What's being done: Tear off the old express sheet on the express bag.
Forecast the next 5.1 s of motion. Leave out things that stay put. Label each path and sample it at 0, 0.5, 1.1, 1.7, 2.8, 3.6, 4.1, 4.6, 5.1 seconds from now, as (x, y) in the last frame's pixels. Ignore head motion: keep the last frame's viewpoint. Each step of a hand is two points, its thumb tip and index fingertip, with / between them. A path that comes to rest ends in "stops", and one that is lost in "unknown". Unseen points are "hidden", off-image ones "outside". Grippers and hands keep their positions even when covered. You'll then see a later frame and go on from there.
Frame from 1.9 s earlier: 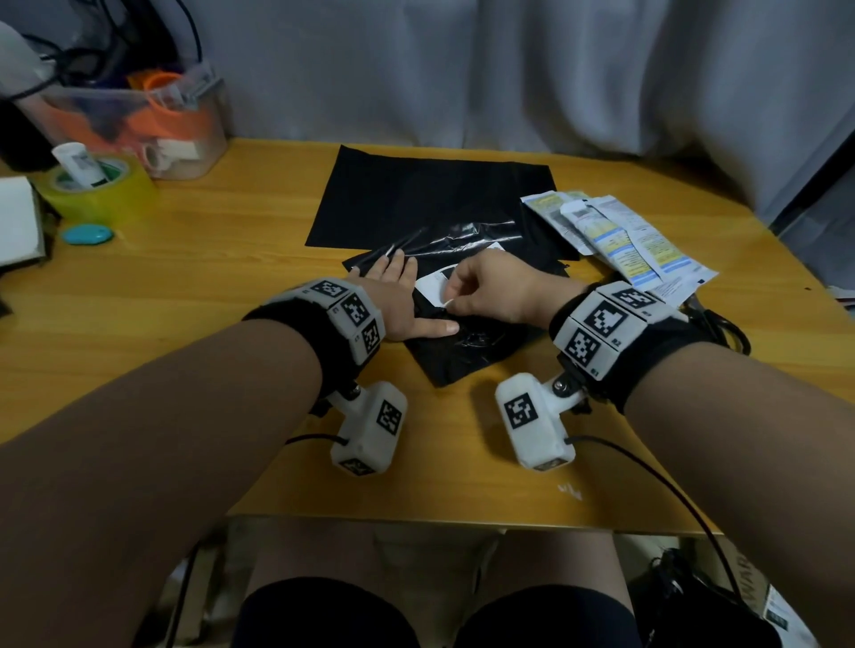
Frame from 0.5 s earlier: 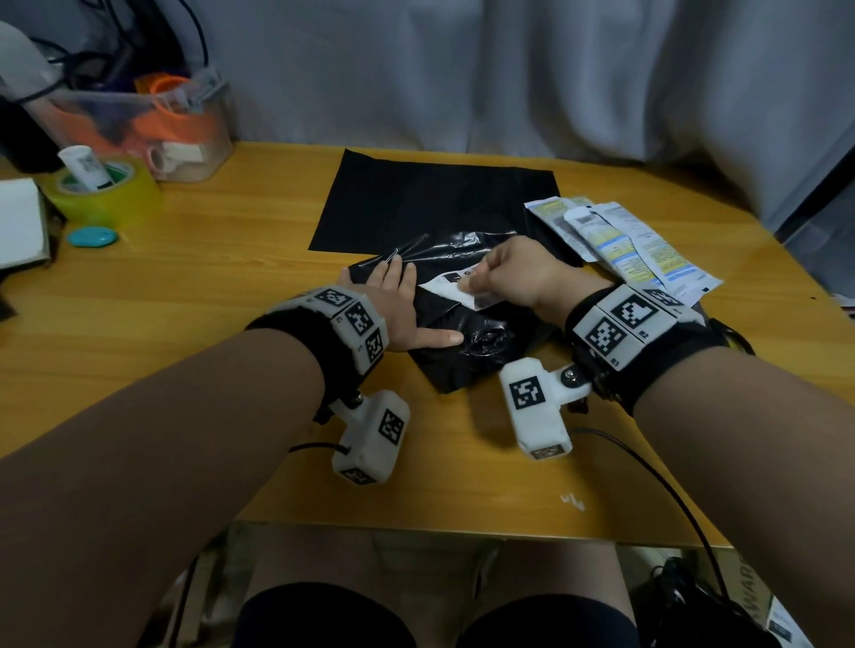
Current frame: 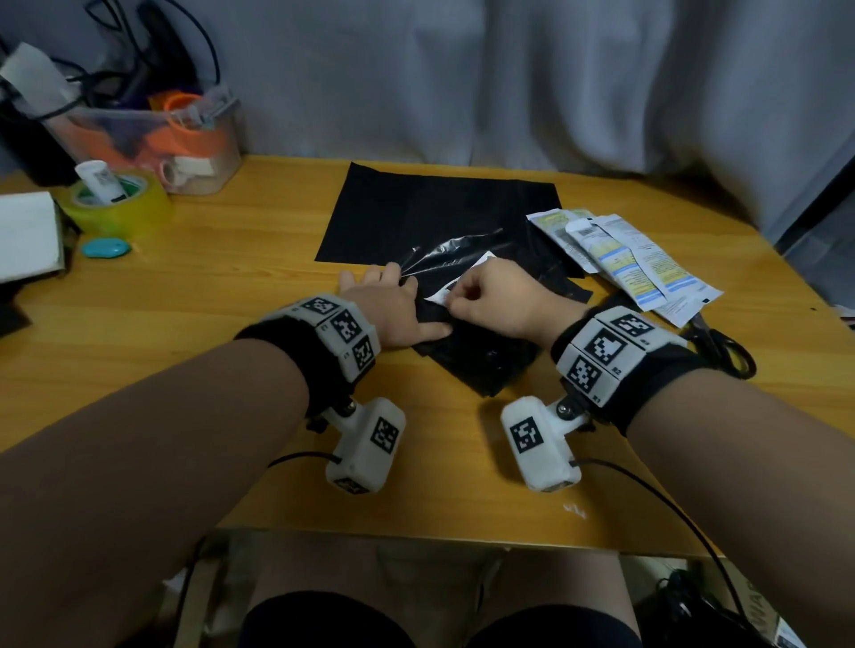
white shipping label: (462, 278) (476, 275) (487, 270) (475, 288) (484, 287) (478, 277) (481, 270) (491, 280) (485, 291)
crumpled black express bag: (481, 327) (484, 337) (473, 339) (473, 324) (483, 329) (486, 316) (485, 307) (483, 317) (476, 327)
left hand: (452, 325)/(412, 282) (451, 330)/(438, 276) (460, 344)/(437, 279) (460, 343)/(435, 277) (473, 337)/(445, 278) (471, 323)/(441, 270) (471, 327)/(440, 271) (456, 330)/(439, 262) (483, 311)/(441, 272)
right hand: (449, 299)/(452, 306) (455, 314)/(460, 320) (446, 312)/(455, 319) (466, 287)/(477, 299) (482, 308)/(495, 316) (479, 283)/(494, 291) (484, 248)/(491, 261) (494, 265)/(485, 258) (479, 307)/(481, 288)

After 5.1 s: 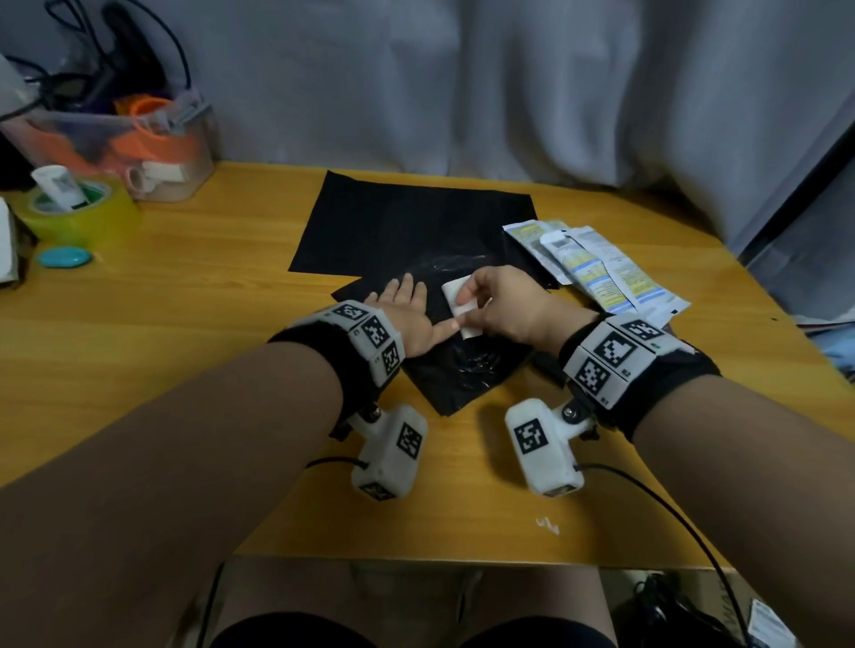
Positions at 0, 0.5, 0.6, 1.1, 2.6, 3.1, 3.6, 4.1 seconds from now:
white shipping label: (460, 303) (461, 290) (461, 290) (473, 285) (471, 308) (474, 297) (482, 285) (493, 287)
crumpled black express bag: (452, 338) (450, 322) (448, 323) (449, 318) (462, 342) (467, 340) (474, 335) (474, 335)
left hand: (458, 322)/(417, 283) (455, 331)/(416, 285) (455, 332)/(415, 285) (455, 332)/(416, 284) (453, 318)/(435, 285) (456, 324)/(428, 285) (458, 324)/(426, 286) (461, 315)/(447, 285)
right hand: (454, 319)/(456, 300) (466, 291)/(495, 250) (467, 289)/(493, 246) (482, 274)/(504, 238) (461, 285)/(468, 303) (466, 282)/(469, 252) (483, 263)/(495, 230) (506, 269)/(507, 266)

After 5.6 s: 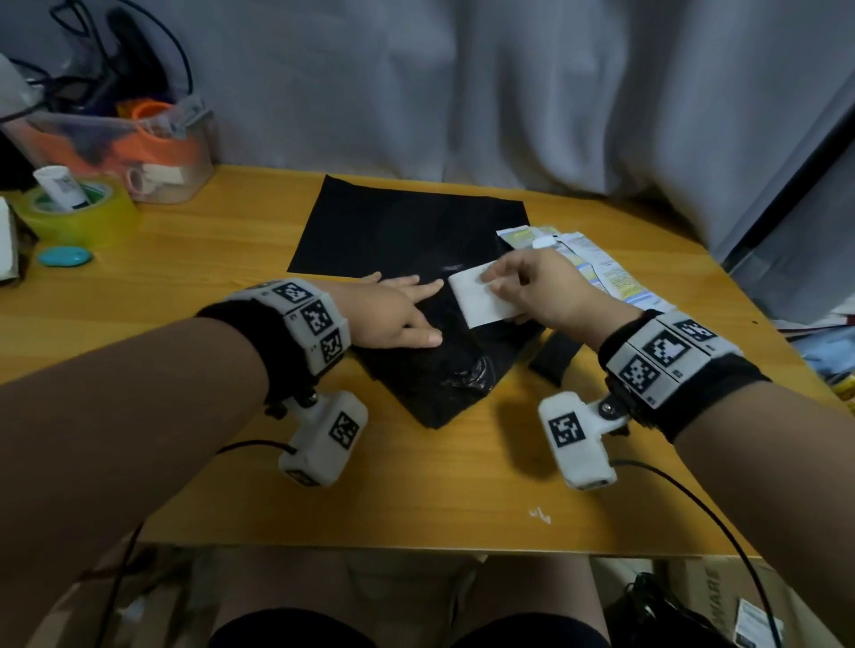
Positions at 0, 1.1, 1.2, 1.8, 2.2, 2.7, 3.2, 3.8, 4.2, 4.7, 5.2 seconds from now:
white shipping label: (482, 295) (488, 277) (489, 279) (481, 297) (498, 286) (501, 284) (502, 285) (525, 286) (528, 286) (531, 287) (538, 280)
crumpled black express bag: (452, 342) (452, 319) (454, 318) (433, 311) (437, 308) (447, 315) (440, 306) (445, 305) (443, 305) (440, 307) (436, 309)
left hand: (440, 338)/(438, 336) (457, 356)/(442, 302) (454, 357)/(445, 305) (462, 353)/(453, 312) (453, 357)/(452, 315) (464, 332)/(450, 303) (470, 347)/(454, 298) (472, 346)/(457, 297) (471, 348)/(454, 299) (471, 350)/(454, 300) (474, 322)/(454, 287)
right hand: (493, 276)/(484, 268) (502, 252)/(496, 247) (504, 251)/(498, 250) (484, 266)/(486, 264) (515, 256)/(511, 252) (512, 262)/(504, 245) (511, 259)/(514, 236) (537, 254)/(551, 233) (534, 248)/(551, 225) (546, 257)/(560, 241) (548, 264)/(551, 256)

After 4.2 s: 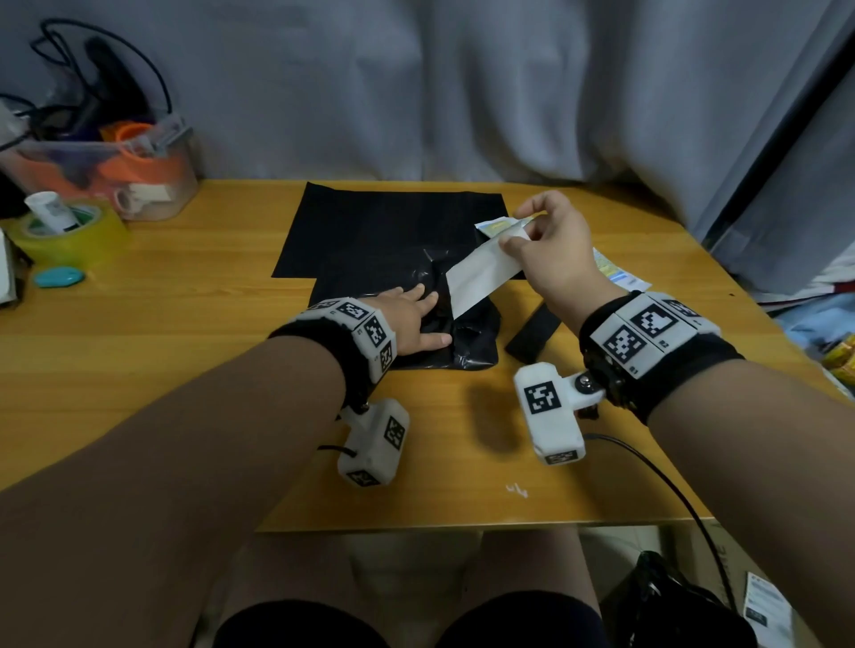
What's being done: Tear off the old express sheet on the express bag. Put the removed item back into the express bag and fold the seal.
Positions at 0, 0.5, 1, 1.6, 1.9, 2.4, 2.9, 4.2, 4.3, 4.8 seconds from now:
white shipping label: (485, 271) (490, 273) (502, 268) (501, 277) (565, 226) (483, 252) (567, 380) (593, 487) stops
crumpled black express bag: (414, 297) (411, 299) (406, 300) (400, 300) (401, 303) (389, 377) (389, 377) (389, 377) (389, 377) (377, 367)
left hand: (449, 338)/(433, 292) (449, 339)/(433, 293) (450, 312)/(431, 281) (453, 327)/(437, 287) (451, 329)/(434, 282) (440, 178)/(461, 257) (537, 357)/(544, 354) (512, 379)/(490, 374) (484, 367)/(466, 354) (379, 350)/(370, 342)
right hand: (501, 236)/(514, 213) (513, 244)/(523, 228) (517, 251)/(520, 244) (527, 244)/(539, 244) (605, 203)/(602, 212) (507, 243)/(498, 250) (578, 327)/(611, 311) (622, 412)/(625, 400) (604, 385)/(611, 372) (474, 317)/(483, 314)

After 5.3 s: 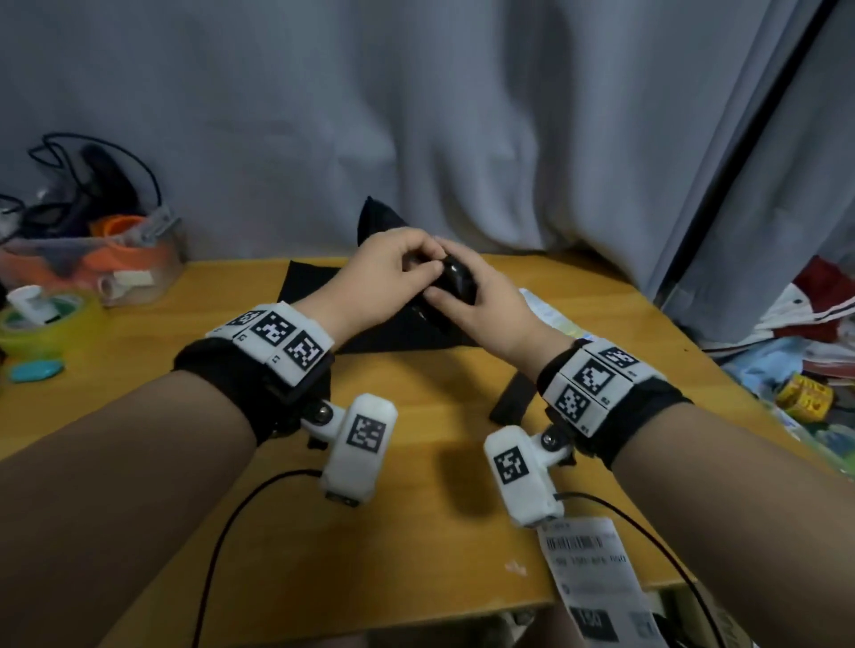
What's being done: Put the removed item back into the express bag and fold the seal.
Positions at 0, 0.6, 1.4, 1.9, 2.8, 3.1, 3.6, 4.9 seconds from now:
crumpled black express bag: (425, 274) (497, 278) (502, 283) stops
smooth black express bag: (374, 327) (385, 299) (346, 279) (350, 248) (405, 277) (405, 274) (421, 268) (406, 281)
left hand: (437, 265)/(442, 263) (430, 338)/(425, 305) (327, 271)/(330, 272) (345, 185)/(331, 174) (362, 192)/(353, 211) (339, 137)/(346, 145) (410, 177)/(386, 180) (362, 249)/(346, 199)
right hand: (427, 293)/(435, 241) (494, 293)/(510, 256) (483, 316)/(496, 269) (421, 230)/(419, 216) (502, 184)/(520, 156) (431, 223)/(471, 193) (444, 246)/(455, 253) (469, 245)/(463, 241)

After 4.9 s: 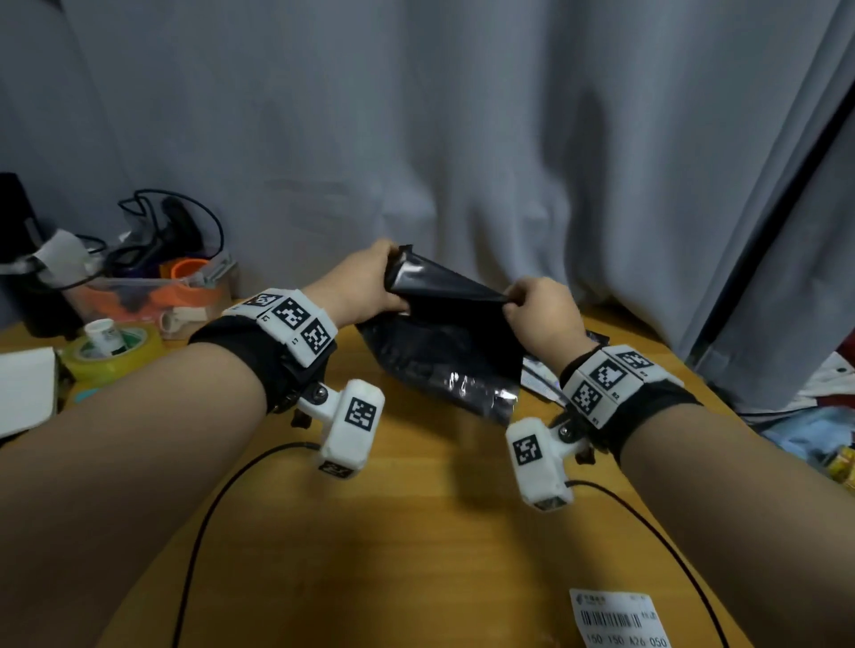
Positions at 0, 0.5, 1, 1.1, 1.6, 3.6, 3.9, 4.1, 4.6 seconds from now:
smooth black express bag: (448, 334) (425, 233) (426, 398) (434, 400) (426, 389) (420, 376) stops
bunch of white and yellow sachets: (541, 381) (541, 381) (541, 381) (541, 381) (541, 381) (634, 365) (655, 372) (666, 379) (749, 465)
left hand: (409, 303)/(397, 257) (374, 191)/(404, 147) (386, 365)/(391, 352) (396, 361)/(396, 349) (430, 349)/(420, 357) unknown
right hand: (509, 303)/(502, 299) (472, 186)/(457, 146) (500, 375)/(475, 364) (505, 373)/(480, 357) (428, 413)/(424, 385) (589, 370)/(607, 385) (587, 374)/(593, 388) (594, 384)/(601, 391) (641, 411)/(647, 405)

